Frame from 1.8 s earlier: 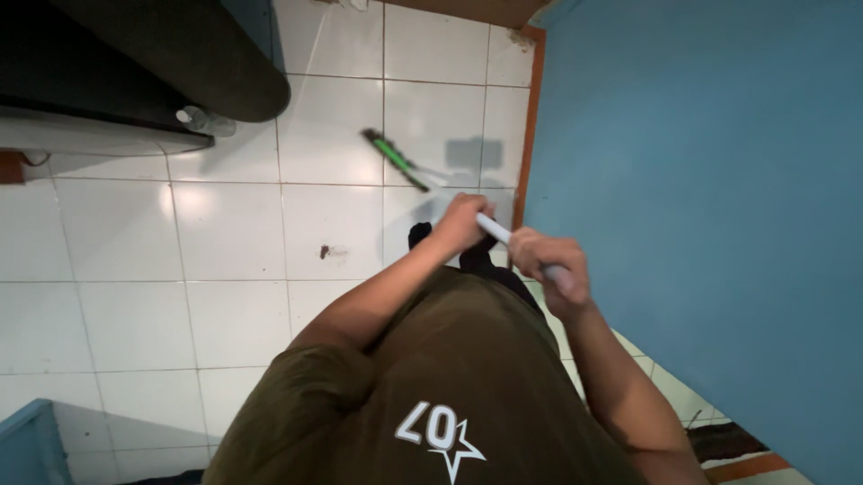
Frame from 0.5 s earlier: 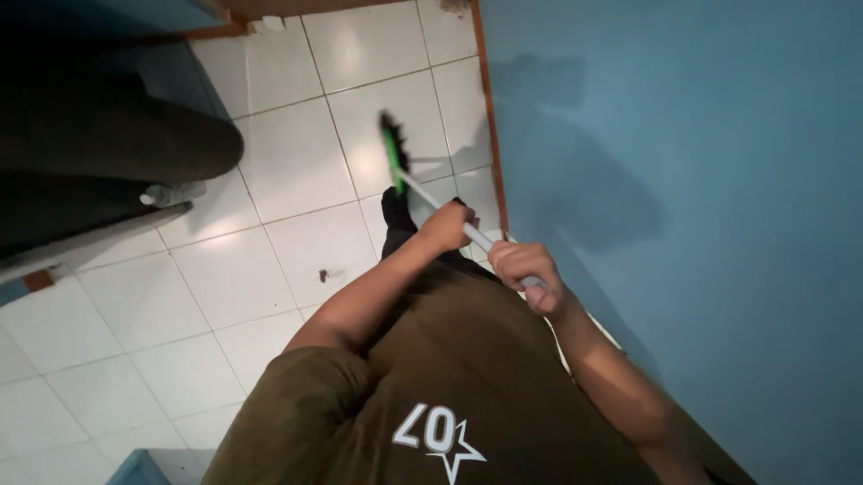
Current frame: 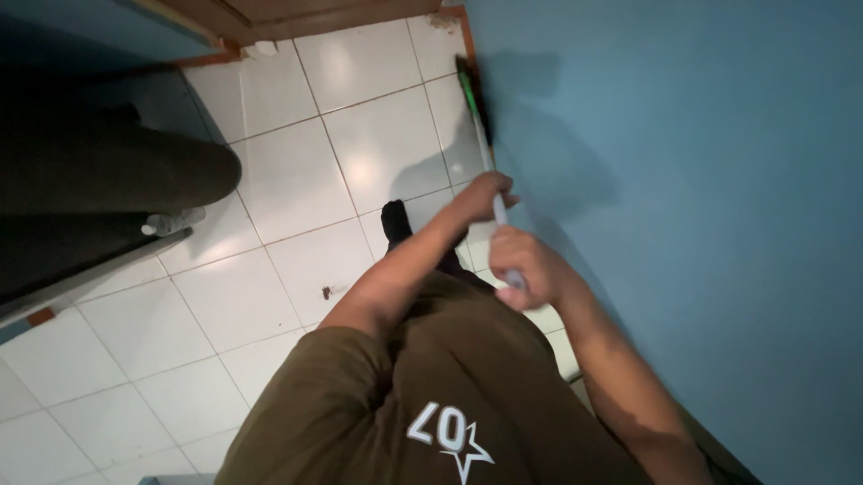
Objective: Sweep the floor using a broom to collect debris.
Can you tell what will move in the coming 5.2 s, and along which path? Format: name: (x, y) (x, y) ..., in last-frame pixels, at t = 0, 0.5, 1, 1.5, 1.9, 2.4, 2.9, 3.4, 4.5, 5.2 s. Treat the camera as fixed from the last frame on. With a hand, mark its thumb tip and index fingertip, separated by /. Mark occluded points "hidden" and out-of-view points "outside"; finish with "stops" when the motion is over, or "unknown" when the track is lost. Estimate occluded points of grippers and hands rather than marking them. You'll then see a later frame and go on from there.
green broom with white handle: (487, 156) (460, 149) (427, 132) (448, 99) (403, 135) (382, 124) (344, 137) (363, 157) (352, 137) (384, 137)
left hand: (516, 201)/(502, 197) (506, 189)/(495, 191) (464, 168)/(449, 171) (476, 129)/(461, 132) (456, 173)/(438, 174) (430, 154)/(417, 155) (413, 155)/(410, 154) (422, 177)/(408, 182) (416, 130)/(414, 126) (449, 148)/(443, 146)
right hand: (505, 296)/(517, 276) (510, 282)/(524, 266) (462, 235)/(477, 224) (436, 182)/(468, 188) (432, 245)/(465, 241) (385, 231)/(414, 220) (371, 258)/(387, 250) (387, 253)/(399, 248) (414, 135)/(422, 126) (445, 188)/(467, 180)

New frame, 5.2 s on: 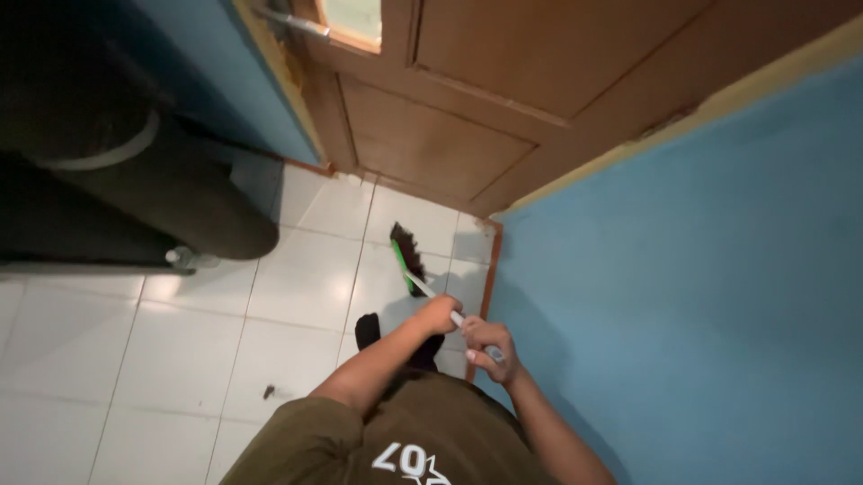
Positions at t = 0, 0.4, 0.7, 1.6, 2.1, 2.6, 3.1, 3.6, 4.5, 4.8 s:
green broom with white handle: (427, 291) (382, 298) (415, 285) (328, 328) (369, 293) (335, 322) (323, 309) (340, 284) (307, 217) (311, 244)
left hand: (462, 319)/(458, 316) (438, 310)/(427, 314) (468, 291)/(457, 303) (391, 324)/(387, 329) (429, 295)/(424, 303) (401, 318)/(400, 320) (377, 291)/(371, 308) (398, 285)/(390, 291) (359, 230)/(354, 236) (363, 251)/(353, 258)
right hand: (469, 352)/(485, 354) (455, 343)/(469, 346) (480, 341)/(488, 352) (407, 342)/(420, 351) (417, 342)/(431, 348) (428, 336)/(439, 347) (379, 327)/(399, 326) (388, 344)/(409, 338) (318, 285)/(329, 282) (335, 282)/(345, 288)

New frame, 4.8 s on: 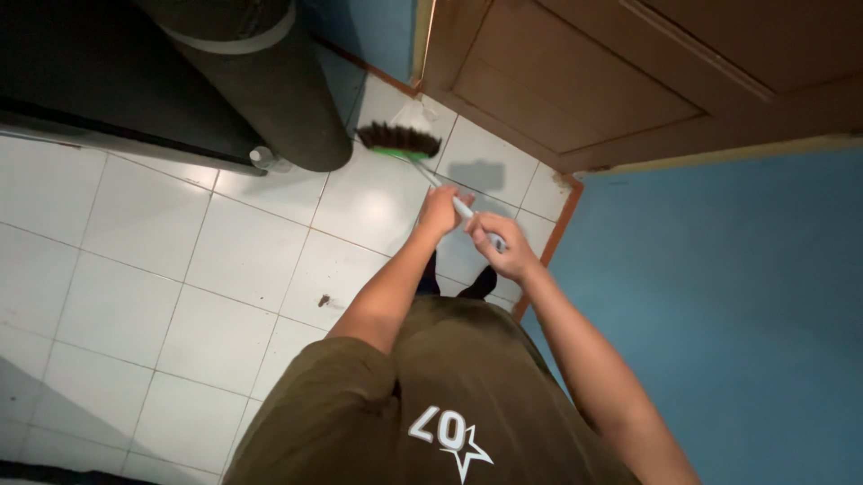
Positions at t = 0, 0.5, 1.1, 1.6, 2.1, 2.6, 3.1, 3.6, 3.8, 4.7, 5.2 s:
green broom with white handle: (433, 181) (410, 242) (458, 180) (478, 182) (445, 220) (509, 191) (512, 212) (499, 218) (463, 228) (504, 230) (443, 250)
white scrap of paper: (429, 113) (429, 113) hidden hidden (394, 201) (376, 213) stops
left hand: (471, 195)/(457, 200) (468, 260)/(466, 259) (488, 208)/(477, 206) (500, 217)/(501, 218) (478, 259)/(480, 257) (534, 231)/(520, 222) (545, 259)/(529, 254) (535, 254)/(520, 254) (508, 258)/(496, 260) (549, 222)/(544, 234) (499, 237)/(494, 242)
right hand: (474, 231)/(477, 238) (510, 285)/(509, 299) (492, 240)/(496, 250) (534, 285)/(527, 286) (529, 281)/(525, 294) (531, 264)/(534, 269) (565, 294)/(562, 307) (554, 268)/(550, 282) (538, 270)/(537, 289) (577, 303)/(581, 294) (568, 287)/(567, 276)

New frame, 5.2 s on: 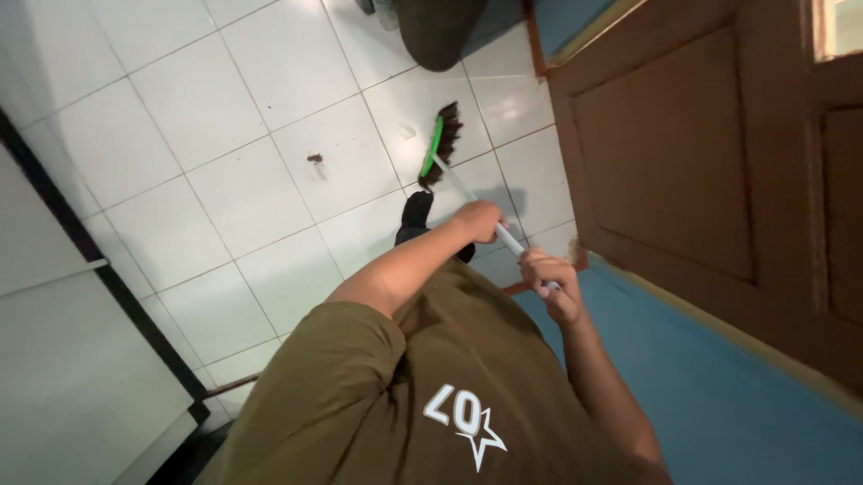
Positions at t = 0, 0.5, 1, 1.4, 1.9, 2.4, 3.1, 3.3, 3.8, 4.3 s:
green broom with white handle: (462, 190) (437, 168) (550, 209) (453, 186) (583, 227) (484, 187) (569, 288) (533, 267) (571, 324) (484, 298)
white scrap of paper: (407, 132) (356, 104) (340, 102) stops
left hand: (506, 230)/(498, 230) (467, 210)/(470, 204) (558, 248)/(541, 254) (492, 228)/(479, 230) (579, 275)/(567, 271) (513, 245)/(495, 240) (541, 334)/(532, 320) (508, 322)/(497, 309) (558, 362)/(542, 349) (482, 333)/(471, 324)
right hand: (541, 297)/(545, 291) (533, 260)/(531, 270) (533, 297)/(545, 308) (546, 296)/(552, 309) (559, 313)/(574, 326) (567, 311)/(565, 323) (514, 343)/(525, 353) (501, 356)/(515, 368) (513, 388)/(521, 404) (448, 395)/(462, 402)

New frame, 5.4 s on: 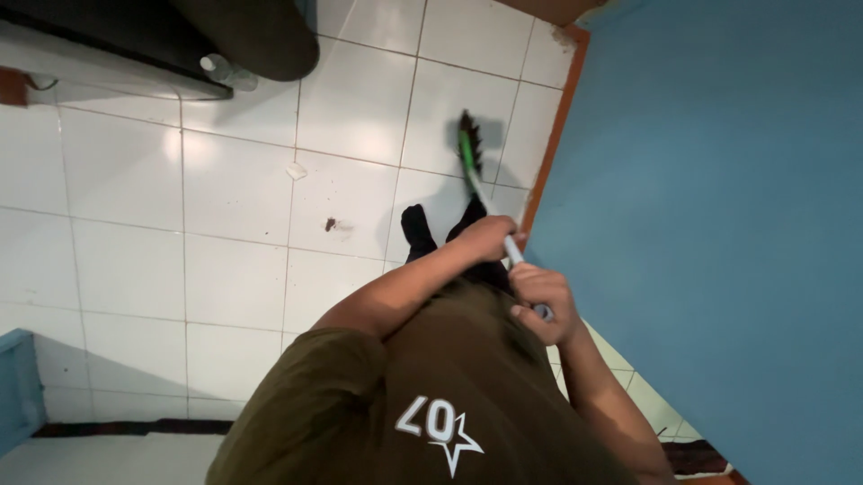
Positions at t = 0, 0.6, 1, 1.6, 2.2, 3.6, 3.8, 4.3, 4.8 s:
green broom with white handle: (488, 205) (492, 200) (454, 198) (550, 125) (717, 39) (407, 177) (436, 169) (442, 178) (359, 173)
left hand: (524, 238)/(512, 240) (533, 243)/(513, 244) (493, 227)/(479, 229) (576, 182)/(577, 133) (633, 163)/(641, 104) (446, 198)/(442, 198) (468, 200)/(459, 202) (470, 213)/(467, 208) (401, 201)/(395, 199)
right hand: (517, 310)/(536, 309) (521, 333)/(543, 338) (502, 306)/(518, 300) (740, 245)/(744, 256) (795, 200)/(835, 183) (538, 243)/(558, 235) (534, 285)/(556, 281) (491, 294)/(511, 289) (457, 310)/(473, 299)

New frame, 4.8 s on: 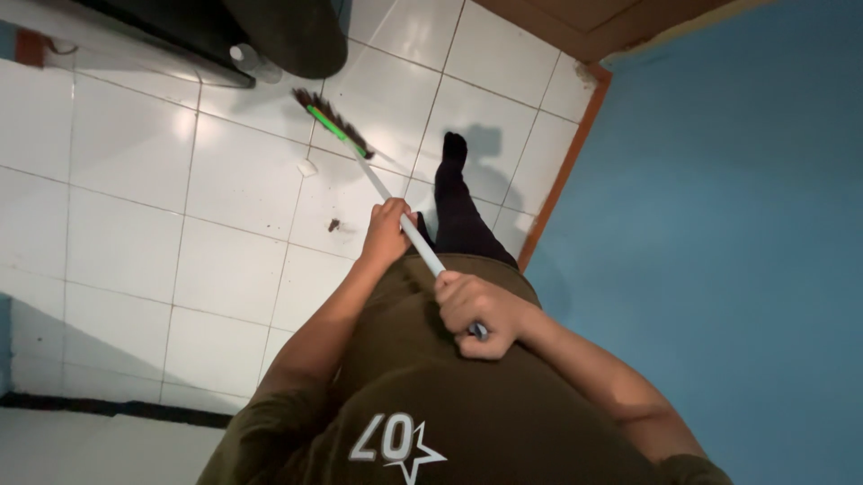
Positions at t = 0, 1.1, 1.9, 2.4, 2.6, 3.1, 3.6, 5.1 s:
green broom with white handle: (379, 186) (566, 150) (537, 101) (440, 112) (479, 93) outside outside (402, 22)
left hand: (413, 215)/(408, 213) (560, 193)/(557, 188) (540, 159)/(536, 156) (471, 154)/(470, 147) (512, 132)/(504, 128) (632, 50)/(631, 27) (564, 30)/(557, 9) (475, 23)/(473, 26)
right hand: (465, 339)/(482, 330) (604, 242)/(622, 238) (581, 224)/(604, 223) (541, 160)/(564, 158) (591, 142)/(615, 141) (674, 39)/(694, 22) (610, 0)/outside (474, 19)/(483, 19)

